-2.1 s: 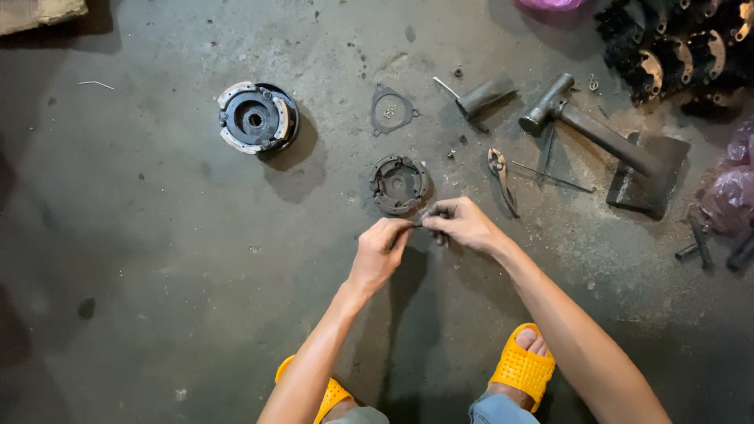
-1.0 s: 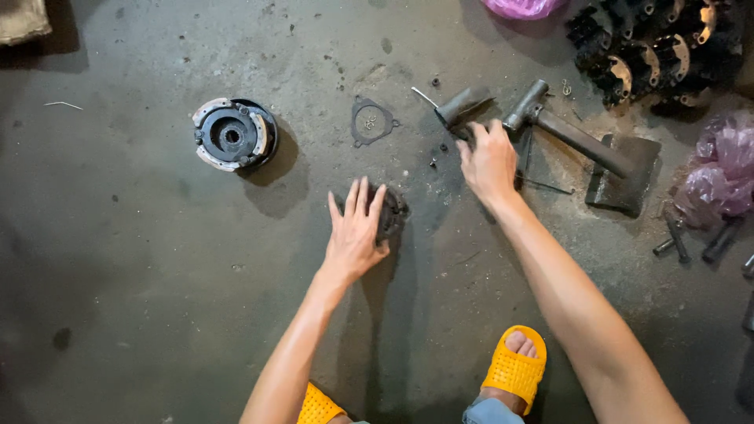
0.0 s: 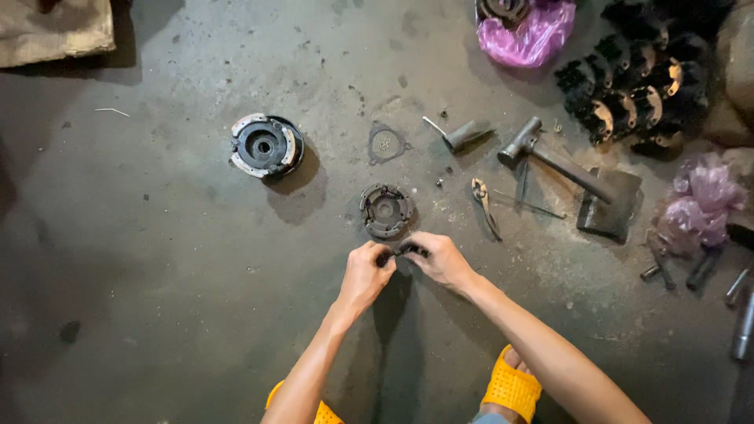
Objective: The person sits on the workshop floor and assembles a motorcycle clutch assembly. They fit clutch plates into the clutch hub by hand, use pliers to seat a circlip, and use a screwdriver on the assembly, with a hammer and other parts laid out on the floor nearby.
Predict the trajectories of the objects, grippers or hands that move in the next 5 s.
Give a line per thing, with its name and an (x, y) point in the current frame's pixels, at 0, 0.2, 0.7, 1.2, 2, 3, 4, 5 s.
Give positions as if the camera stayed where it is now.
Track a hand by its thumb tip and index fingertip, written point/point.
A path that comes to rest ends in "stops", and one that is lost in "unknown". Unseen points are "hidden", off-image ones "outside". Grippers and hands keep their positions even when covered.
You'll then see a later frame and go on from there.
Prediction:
dark round clutch hub assembly: (386, 211) (386, 211) (394, 217) (391, 224) (395, 250) (395, 251) (381, 247) (384, 272)
thin metal rod screwdriver: (529, 205) (529, 205) (529, 205) (526, 212) (426, 243) (399, 266) hidden hidden
dark curved clutch shoe: (412, 249) (425, 231) (405, 223) hidden hidden hidden hidden hidden
left hand: (392, 259)/(391, 256) (391, 251)/(388, 247) (389, 243)/(387, 240) (390, 256)/(373, 200) (376, 262)/(368, 238) (390, 259)/(378, 242) (390, 259)/(377, 250) (387, 250)/(381, 248)
right hand: (406, 257)/(405, 243) (417, 238)/(417, 228) (400, 232)/(416, 217) (512, 221)/(517, 210) (421, 244)/(426, 244) (411, 268)/(409, 266) (400, 264)/(400, 266) (383, 240)/(381, 236)

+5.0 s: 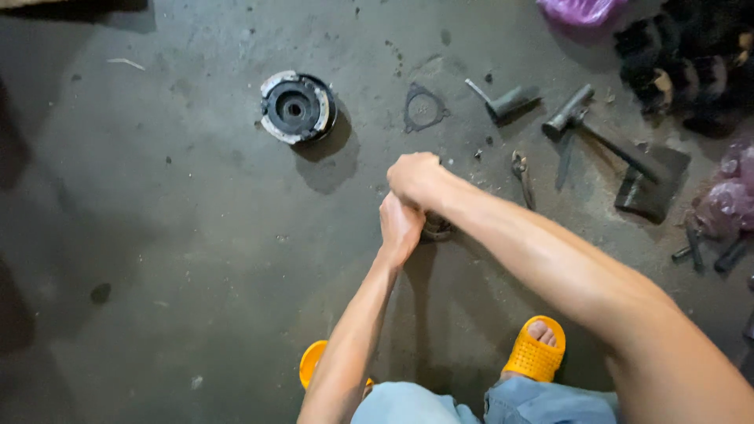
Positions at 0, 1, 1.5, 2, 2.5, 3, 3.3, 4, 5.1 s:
dark round clutch hub assembly: (432, 221) (447, 199) (443, 199) (445, 202) (437, 206) (441, 220) (457, 202) (450, 198) (454, 206)
thin metal rod screwdriver: hidden (484, 188) (465, 195) (451, 214) (449, 186) (448, 157) (463, 170) (497, 201) (464, 212)
left hand: (422, 204)/(415, 202) (454, 229)/(424, 201) (437, 208)/(420, 175) (435, 205)/(422, 189) (436, 208)/(421, 198) (430, 198)/(419, 191) (453, 221)/(466, 181) (426, 192)/(413, 166) (440, 210)/(428, 195)
right hand: (415, 194)/(413, 190) (461, 190)/(465, 192) (457, 195)/(463, 199) (452, 214)/(447, 214) (451, 206)/(452, 211) (421, 179)/(427, 185) (507, 173)/(511, 174) (476, 198)/(480, 197) (465, 213)/(462, 212)

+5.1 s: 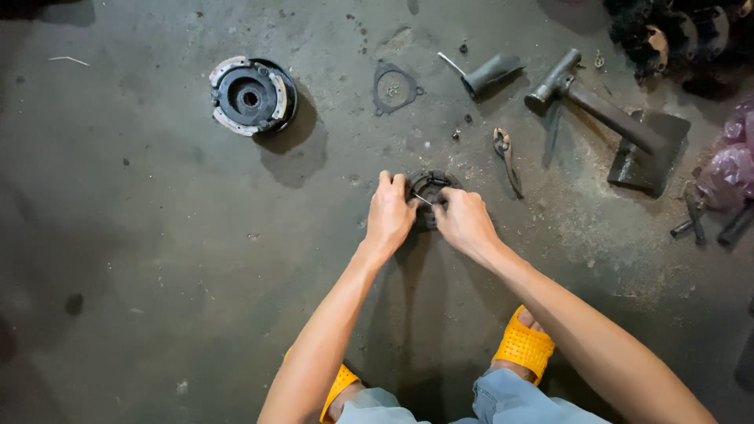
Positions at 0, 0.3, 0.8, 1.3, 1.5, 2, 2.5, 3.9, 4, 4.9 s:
dark round clutch hub assembly: (431, 200) (426, 203) (428, 210) (409, 169) (403, 166) (406, 166) (405, 164) (412, 168) (407, 157) (397, 154)
metal pliers: (507, 159) (507, 159) (507, 159) (507, 159) (512, 162) (495, 181) (461, 161) (442, 160) (468, 148) (454, 136)
thin metal rod screwdriver: (438, 208) (470, 194) (525, 169) (583, 142) stops
left hand: (416, 206)/(402, 191) (418, 205)/(403, 195) (415, 204)/(403, 193) (399, 163)/(388, 145) (418, 187)/(384, 143) (423, 194)/(386, 137) (425, 190)/(387, 139) (421, 192)/(395, 134) (402, 197)/(412, 137) (418, 180)/(373, 136)
right hand: (440, 210)/(438, 207) (440, 205)/(439, 209) (418, 188)/(421, 181) (524, 175)/(544, 158) (515, 181)/(532, 170) (503, 195)/(500, 173) (449, 150)/(440, 155) (432, 153)/(433, 156) (456, 141)/(447, 144) (451, 121)/(467, 113)

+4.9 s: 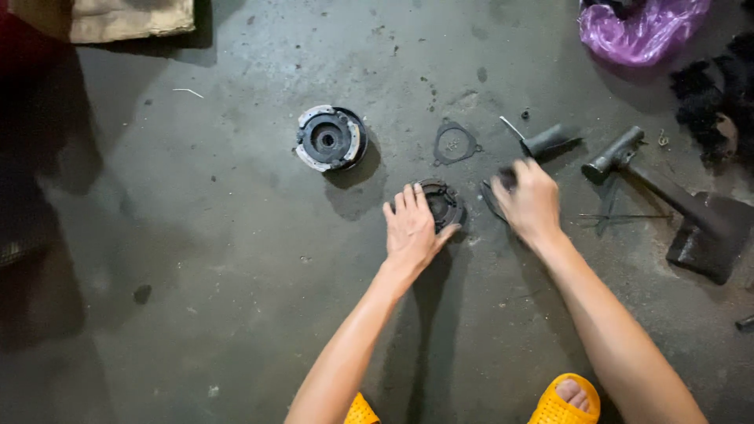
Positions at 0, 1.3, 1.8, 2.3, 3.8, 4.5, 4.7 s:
dark round clutch hub assembly: (437, 206) (448, 217) stops
thin three-eared metal ring plate: (454, 144) (448, 214) (445, 215) (444, 210) (452, 220) stops
metal pliers: (495, 197) (489, 184) (489, 184) (489, 184) (541, 227) (461, 224) (463, 224)
left hand: (455, 233)/(418, 187) (412, 223)/(415, 224) (417, 220)/(415, 227) (418, 221)/(416, 227) (431, 189)/(429, 176) (448, 211)/(445, 207) (448, 213)/(449, 212)
right hand: (493, 183)/(509, 177) (469, 220)/(479, 207) (465, 221)/(473, 208) (468, 208)/(480, 204) (530, 221)/(533, 215) (457, 232)/(462, 255) (458, 232)/(467, 255)

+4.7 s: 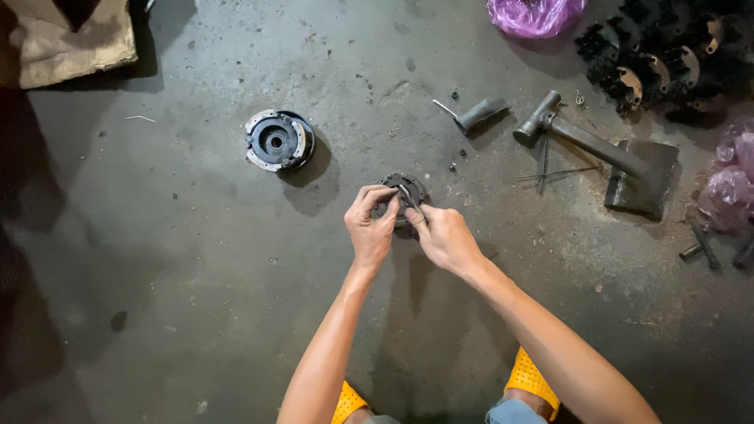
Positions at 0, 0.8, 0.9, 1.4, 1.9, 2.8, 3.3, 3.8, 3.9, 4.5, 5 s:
dark round clutch hub assembly: (401, 203) (401, 203) (401, 203) (403, 201) (410, 208) (409, 196) (409, 196) (409, 193) (408, 193) (408, 195) (415, 196)
thin three-eared metal ring plate: (401, 203) (401, 203) (401, 203) (403, 200) (410, 208) (409, 196) (409, 196) (409, 193) (408, 193) (408, 195) (415, 196)
metal pliers: (411, 203) (419, 207) (434, 207) (450, 229) (443, 231) (440, 226) (438, 227) (437, 226) (436, 227) (435, 228) (448, 230)
left hand: (397, 196)/(396, 194) (395, 197)/(395, 195) (371, 197)/(369, 195) (411, 228)/(397, 170) (409, 243)/(409, 173) (364, 209)/(356, 204) (409, 209)/(404, 208) (414, 210)/(411, 210) (415, 210)/(410, 210) (419, 223)/(414, 210) (413, 224)/(414, 217)
right hand: (409, 212)/(424, 232) (419, 211)/(429, 234) (433, 210)/(440, 230) (451, 239)/(458, 253) (441, 243)/(453, 254) (436, 235)/(446, 251) (434, 238)/(442, 249) (432, 240)/(441, 248) (433, 240)/(441, 246) (432, 238)/(444, 251) (434, 234)/(450, 242)

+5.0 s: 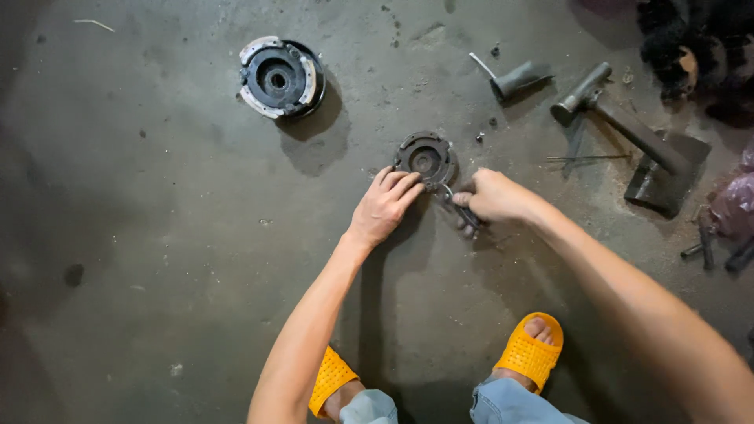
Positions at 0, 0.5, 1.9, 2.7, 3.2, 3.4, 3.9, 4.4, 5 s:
dark round clutch hub assembly: (425, 161) (418, 164) (417, 160) (419, 163) (407, 145) stops
thin three-eared metal ring plate: (425, 161) (418, 164) (417, 160) (419, 163) (407, 145) stops
metal pliers: (463, 207) (461, 198) (462, 198) (464, 204) (424, 180) (421, 180) (447, 175) (416, 131) (402, 140)
left hand: (418, 193)/(420, 185) (411, 196)/(419, 190) (410, 194)/(422, 187) (410, 195)/(423, 191) (369, 127)/(372, 115) (374, 95)/(375, 85) (395, 92)/(390, 80) (379, 119)/(379, 111) (391, 130)/(391, 130)
right hand: (444, 208)/(457, 219) (449, 194)/(467, 195) (446, 189)/(459, 193) (445, 185)/(464, 194) (434, 192)/(433, 191) (428, 195)/(428, 195) (438, 184)/(434, 195) (419, 143)/(421, 171) (405, 156)/(419, 177)

